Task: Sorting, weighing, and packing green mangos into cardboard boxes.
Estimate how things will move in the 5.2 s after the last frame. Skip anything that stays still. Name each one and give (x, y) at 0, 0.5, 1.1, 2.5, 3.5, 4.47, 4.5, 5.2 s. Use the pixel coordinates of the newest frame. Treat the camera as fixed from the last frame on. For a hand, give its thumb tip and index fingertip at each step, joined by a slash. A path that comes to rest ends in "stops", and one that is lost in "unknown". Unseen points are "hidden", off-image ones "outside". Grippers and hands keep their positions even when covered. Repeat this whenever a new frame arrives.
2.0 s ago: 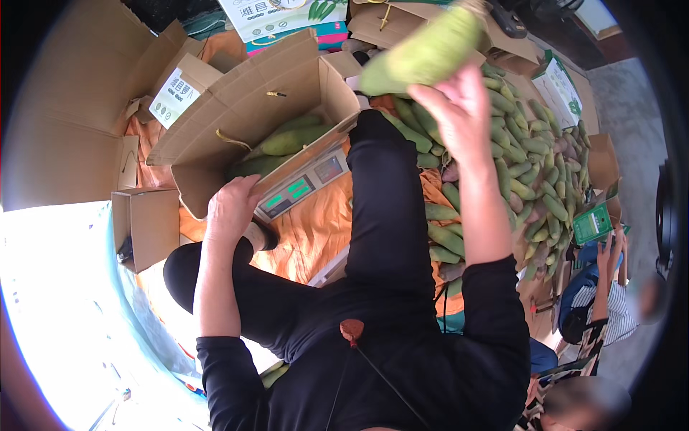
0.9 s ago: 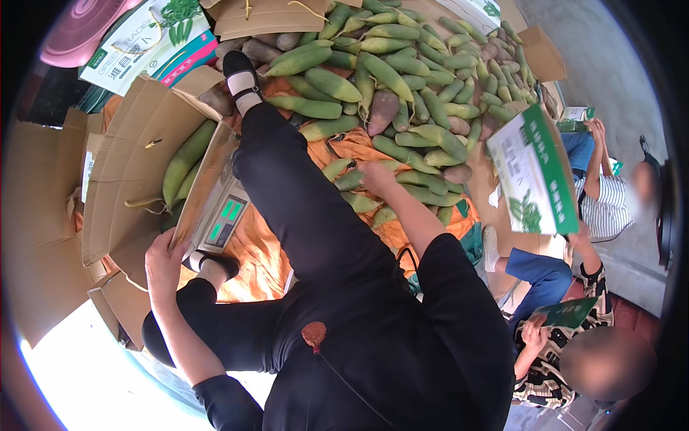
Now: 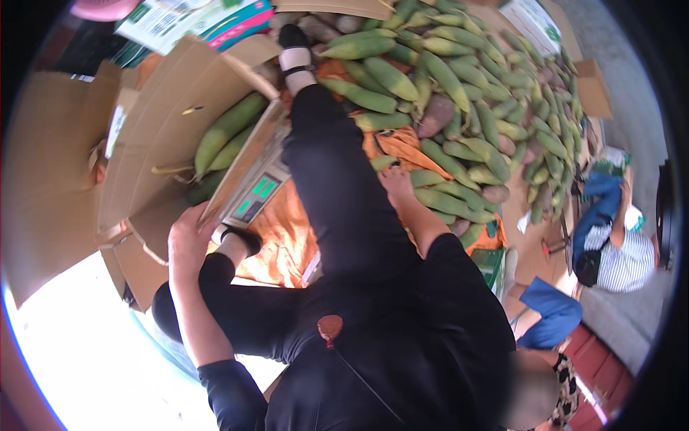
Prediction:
long green vegetable: hidden (429, 153) (383, 6) (209, 180) stops
long green vegetable: hidden hidden hidden hidden hidden (429, 111) (426, 99) (190, 166)
left hand: (213, 223)/(209, 204) (214, 227)/(210, 212) (216, 223)/(211, 209) (211, 225)/(201, 200) (202, 217)/(191, 202) (205, 234)/(196, 222) (205, 235)/(197, 223) (210, 229)/(207, 217)
right hand: (384, 183)/(381, 178) (423, 168)/(425, 149) (369, 26)/outside (399, 157)/(399, 150) (386, 193)/(384, 184) (435, 141)/(438, 125) (436, 128)/(439, 109) (189, 172)/(176, 148)

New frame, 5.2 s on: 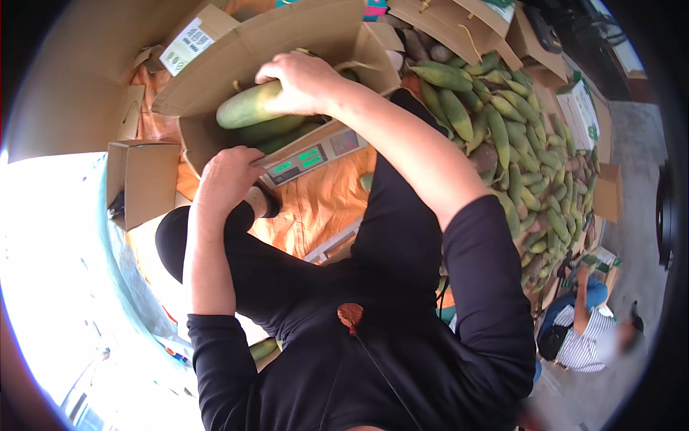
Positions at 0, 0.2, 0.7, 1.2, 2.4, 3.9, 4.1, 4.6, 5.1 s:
cardboard box with yellow rope handles: (274, 92) (274, 92) (274, 92) (274, 92) (274, 92) (274, 92) (272, 91) (266, 81) (170, 182)
left hand: (260, 171)/(260, 158) (249, 176)/(249, 159) (258, 166)/(255, 142) (261, 159)/(264, 150) (263, 163)/(263, 141) (178, 144)/(172, 138) (193, 153)/(184, 161) (198, 145)/(194, 158) (155, 259)/(160, 257)
right hand: (271, 105)/(266, 78) (301, 70)/(295, 46) (451, 183)/(451, 177) (412, 186)/(410, 173) (479, 169)/(488, 152) (425, 80)/(429, 88) (384, 68)/(404, 72) (367, 52)/(384, 51) (208, 118)/(225, 103)

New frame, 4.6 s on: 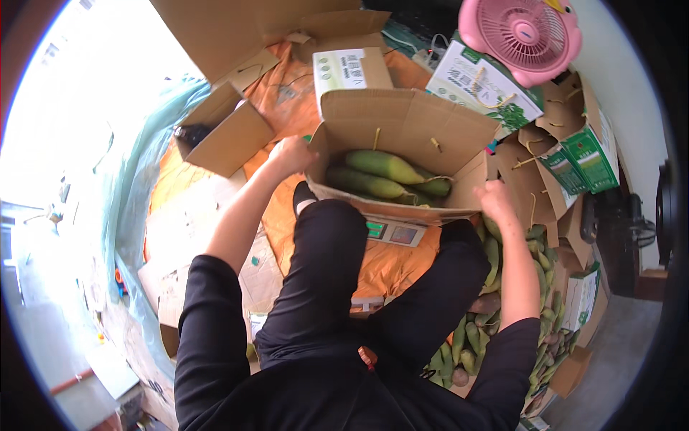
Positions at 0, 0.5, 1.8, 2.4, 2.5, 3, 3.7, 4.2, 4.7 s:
cardboard box with yellow rope handles: (398, 156) (268, 167) (194, 299) stops
green and white cardboard box with yellow rope handles: (581, 135) (581, 135) (581, 135) (581, 135) (583, 136) (580, 132) (584, 164) (563, 232) (457, 174)
left hand: (317, 158)/(302, 163) (202, 206)/(204, 208) (131, 260)/(129, 257) (359, 204)/(364, 194) (359, 201)/(364, 191) (363, 191)/(370, 181) (373, 191)/(377, 184) (388, 191)/(391, 185) (391, 105)/(411, 117)
right hand: (475, 189)/(483, 194) (360, 155)/(375, 154) (389, 150)/(386, 152) (551, 161)/(551, 159) (558, 152)/(560, 151) (565, 130)/(567, 135) (584, 185)/(584, 193) (578, 275)/(579, 269) (433, 254)/(437, 221)

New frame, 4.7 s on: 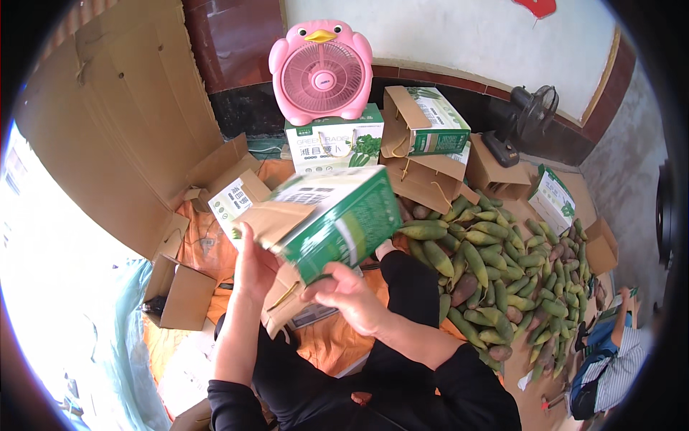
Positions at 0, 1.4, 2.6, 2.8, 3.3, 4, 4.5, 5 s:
green and white cardboard box with yellow rope handles: (323, 232) (310, 249) (308, 252) (307, 252) (303, 255) (304, 251) (308, 251) (309, 248)
long green vegetable: hidden hidden (445, 307) (447, 304) (461, 249) (302, 286) (323, 255) (323, 255)
left hand: (245, 224)/(271, 219) (291, 298)/(291, 281) (295, 300)/(294, 295) (297, 300)/(297, 294) (298, 300)/(299, 295) (297, 299)/(297, 297) (296, 301)/(295, 299) (294, 304)/(295, 299)
right hand: (320, 295)/(311, 274) (441, 264)/(439, 259) (437, 330)/(430, 323) (438, 329)/(431, 322) (457, 253)/(465, 239) (319, 281)/(313, 273) (371, 209)/(369, 204) (444, 266)/(453, 252)

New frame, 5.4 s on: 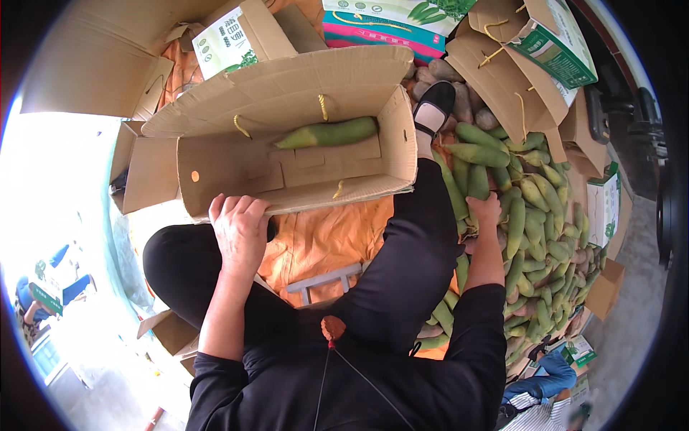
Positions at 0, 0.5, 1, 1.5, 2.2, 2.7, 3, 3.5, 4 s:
plump green vegetable: (478, 181) (488, 183) (249, 156) (261, 177) (279, 176) stops
long green vegetable: (452, 189) (452, 189) (452, 189) (452, 189) (452, 189) (452, 189) (453, 187) (475, 233) (494, 196)
left hand: (262, 213)/(265, 207) (266, 213)/(268, 208) (272, 211)/(269, 209) (280, 209)/(278, 210) (267, 212)/(268, 206) (262, 215)/(265, 208) (266, 212)/(270, 208) (273, 209)/(272, 207) (278, 206)/(274, 207)
right hand: (468, 201)/(493, 191) (481, 207)/(499, 180) (292, 178)/(286, 129) (277, 187)/(276, 162) (481, 197)/(487, 189) (449, 212)/(466, 198) (449, 209)/(465, 200) (485, 234)/(483, 236) (556, 247)/(550, 215)

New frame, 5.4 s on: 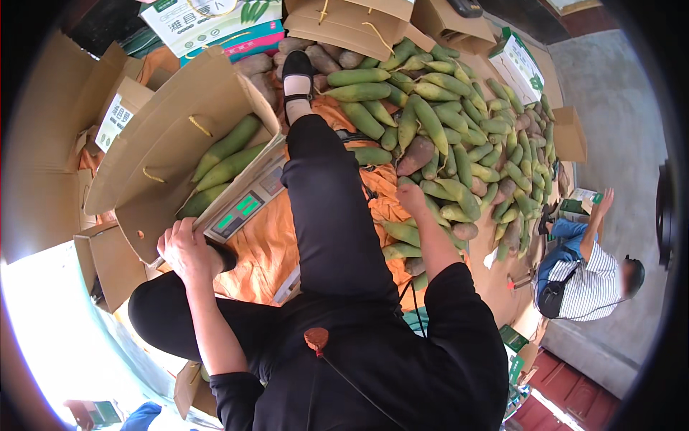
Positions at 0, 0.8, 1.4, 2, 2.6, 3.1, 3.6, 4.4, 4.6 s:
green and white cardboard box with yellow rope handles: (194, 156) (178, 163) (174, 167) (168, 172) (170, 176) (189, 166) stops
long green vegetable with a thin root: (430, 122) (430, 122) (421, 120) (231, 144) (186, 180) stops
left hand: (197, 228)/(193, 223) (195, 234)/(192, 229) (202, 226)/(199, 224) (206, 223)/(203, 225) (202, 225)/(202, 226) (212, 213)/(200, 194) (203, 228)/(192, 207) (190, 256)/(172, 233) (192, 245)/(173, 220)
right hand: (395, 193)/(397, 193) (430, 145)/(444, 146) (432, 130)/(429, 138) (256, 136)/(280, 137) (223, 120)/(218, 106) (385, 203)/(382, 196) (380, 242)/(380, 242) (396, 238)/(392, 225) (399, 238)/(397, 227)

